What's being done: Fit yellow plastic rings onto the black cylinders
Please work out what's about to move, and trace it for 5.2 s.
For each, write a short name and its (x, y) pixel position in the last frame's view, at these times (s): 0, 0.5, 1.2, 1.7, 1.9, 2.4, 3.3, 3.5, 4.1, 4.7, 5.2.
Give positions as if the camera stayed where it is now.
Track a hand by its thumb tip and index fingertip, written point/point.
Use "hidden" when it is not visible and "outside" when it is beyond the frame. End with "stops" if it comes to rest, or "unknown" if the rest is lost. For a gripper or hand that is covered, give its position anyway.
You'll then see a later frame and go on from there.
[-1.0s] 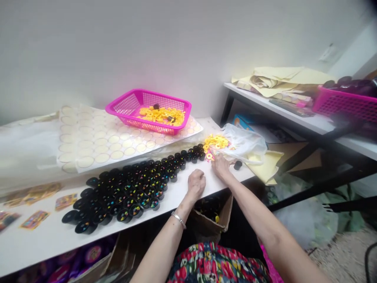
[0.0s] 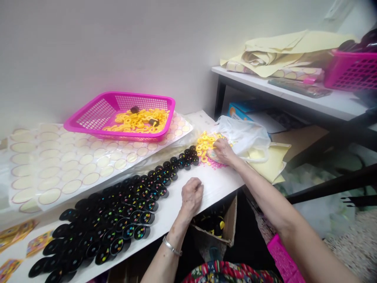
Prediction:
yellow plastic ring: hidden hidden hidden hidden hidden hidden hidden hidden hidden (214, 169) (205, 201)
handful of yellow plastic rings: (214, 142) (208, 166) (213, 170) stops
left hand: (199, 187)/(203, 189) (198, 171)/(201, 168) (200, 165)/(200, 161) (197, 188)/(194, 181) (198, 188)/(196, 183) (198, 191)/(196, 185) (198, 189)/(198, 187) (198, 189)/(198, 188) (199, 190)/(198, 184) (200, 189)/(193, 178) (204, 199)/(204, 202)
right hand: (216, 148)/(214, 151) (214, 170)/(210, 169) (224, 167)/(216, 163) (199, 164)/(199, 166) (196, 165)/(199, 168) (199, 169)/(200, 172) (196, 183)/(197, 187) (196, 185)/(196, 188) (221, 178)/(220, 179) (213, 174)/(213, 177) (205, 205)/(203, 196)

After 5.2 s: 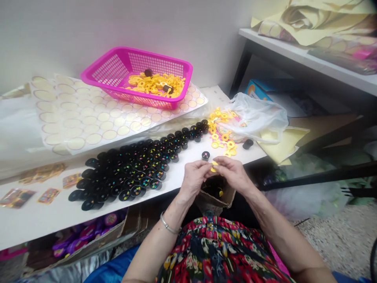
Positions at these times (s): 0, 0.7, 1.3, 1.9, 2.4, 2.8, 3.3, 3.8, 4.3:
yellow plastic ring: (214, 166) (207, 153) (207, 154) (209, 157) (209, 158) (207, 154) (209, 154) stops
left hand: (214, 164)/(213, 167) (200, 152)/(201, 154) (204, 152)/(207, 154) (206, 149)/(207, 153) (206, 151)/(207, 153) (207, 150)/(207, 155) (209, 149)/(207, 157) (207, 147)/(205, 157) (207, 156)/(203, 148)
right hand: (214, 169)/(212, 162) (203, 158)/(206, 155) (203, 159)/(203, 155) (207, 149)/(204, 153) (207, 150)/(205, 154) (203, 156)/(206, 155) (204, 155)/(206, 154) (204, 151)/(206, 154) (218, 150)/(216, 156)

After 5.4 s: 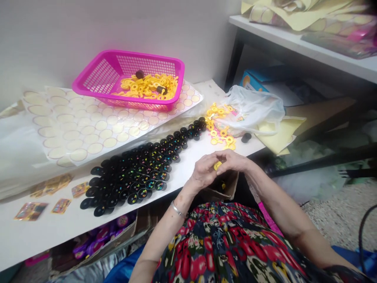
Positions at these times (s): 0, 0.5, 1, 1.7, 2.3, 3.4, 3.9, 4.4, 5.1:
black plastic cylinder: (216, 165) (232, 179) (247, 196) (259, 209) (252, 200) (240, 211) (234, 207) (229, 199) hidden
yellow plastic ring: (217, 166) (239, 180) (254, 196) (265, 217) (254, 210) (242, 221) (235, 216) (231, 207) hidden
left hand: (222, 169)/(221, 165) (236, 184)/(241, 171) (259, 210)/(258, 196) (264, 215)/(250, 183) (260, 232)/(258, 192) (249, 230)/(242, 202) (243, 220)/(236, 204) (241, 218)/(230, 196) (219, 167)/(217, 164)
right hand: (218, 174)/(210, 162) (246, 189)/(227, 170) (265, 209)/(246, 185) (263, 231)/(251, 189) (252, 221)/(251, 196) (241, 230)/(236, 208) (238, 218)/(231, 207) (237, 208)/(225, 194) (222, 188)/(217, 186)

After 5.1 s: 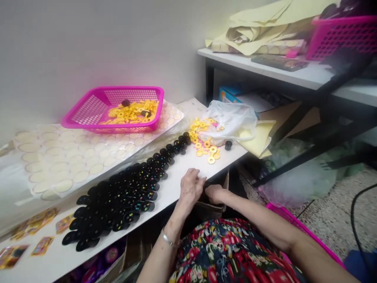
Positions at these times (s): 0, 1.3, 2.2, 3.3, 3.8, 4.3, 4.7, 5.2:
black plastic cylinder: hidden (191, 165) (190, 174) stops
left hand: (204, 179)/(202, 177) (195, 167)/(192, 163) (194, 177)/(191, 173) (196, 177)/(193, 174) stops
right hand: (213, 201)/(209, 199) (191, 147)/(192, 148) (198, 165)/(200, 169) (201, 169)/(200, 171) (200, 167)/(200, 169) (193, 172)/(193, 175) stops

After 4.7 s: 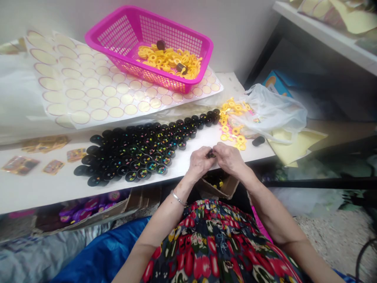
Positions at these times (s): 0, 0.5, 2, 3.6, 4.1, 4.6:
yellow plastic ring: hidden hidden (225, 127) (216, 152) (217, 155) (217, 157)
left hand: (213, 158)/(215, 154) (213, 158)/(215, 155) (218, 159)/(213, 148) (213, 148)/(214, 150) stops
right hand: (217, 153)/(214, 155) (217, 152)/(215, 156) (226, 136)/(223, 138) (215, 156)/(215, 154) (217, 147)/(213, 151) (216, 147)/(214, 152)

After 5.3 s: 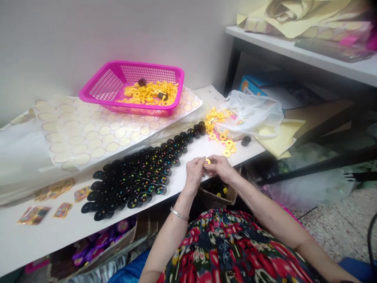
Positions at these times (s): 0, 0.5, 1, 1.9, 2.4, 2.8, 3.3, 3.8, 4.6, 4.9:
black plastic cylinder: (207, 166) (206, 167) (206, 168) (208, 167) (212, 171) (216, 179) (231, 191) (237, 196) (235, 200) (237, 202)
yellow plastic ring: (208, 162) (208, 164) (208, 165) (209, 164) (214, 168) (222, 179) (237, 191) (242, 196) (241, 199) (242, 201)
left hand: (206, 157)/(208, 163) (205, 157)/(205, 163) (205, 157)/(206, 160) (207, 160)/(209, 162) (219, 176)/(214, 165) (228, 189)/(225, 176) (241, 201)/(242, 190) (245, 204)/(249, 196) (242, 207)/(246, 201) (246, 212)/(247, 202)
right hand: (203, 166)/(205, 163) (204, 156)/(206, 162) (204, 155)/(206, 160) (205, 154)/(207, 161) (228, 176)/(219, 164) (238, 191)/(222, 173) (247, 201)/(229, 174) (247, 209)/(230, 181) (242, 212)/(227, 190) (244, 210)/(229, 196)

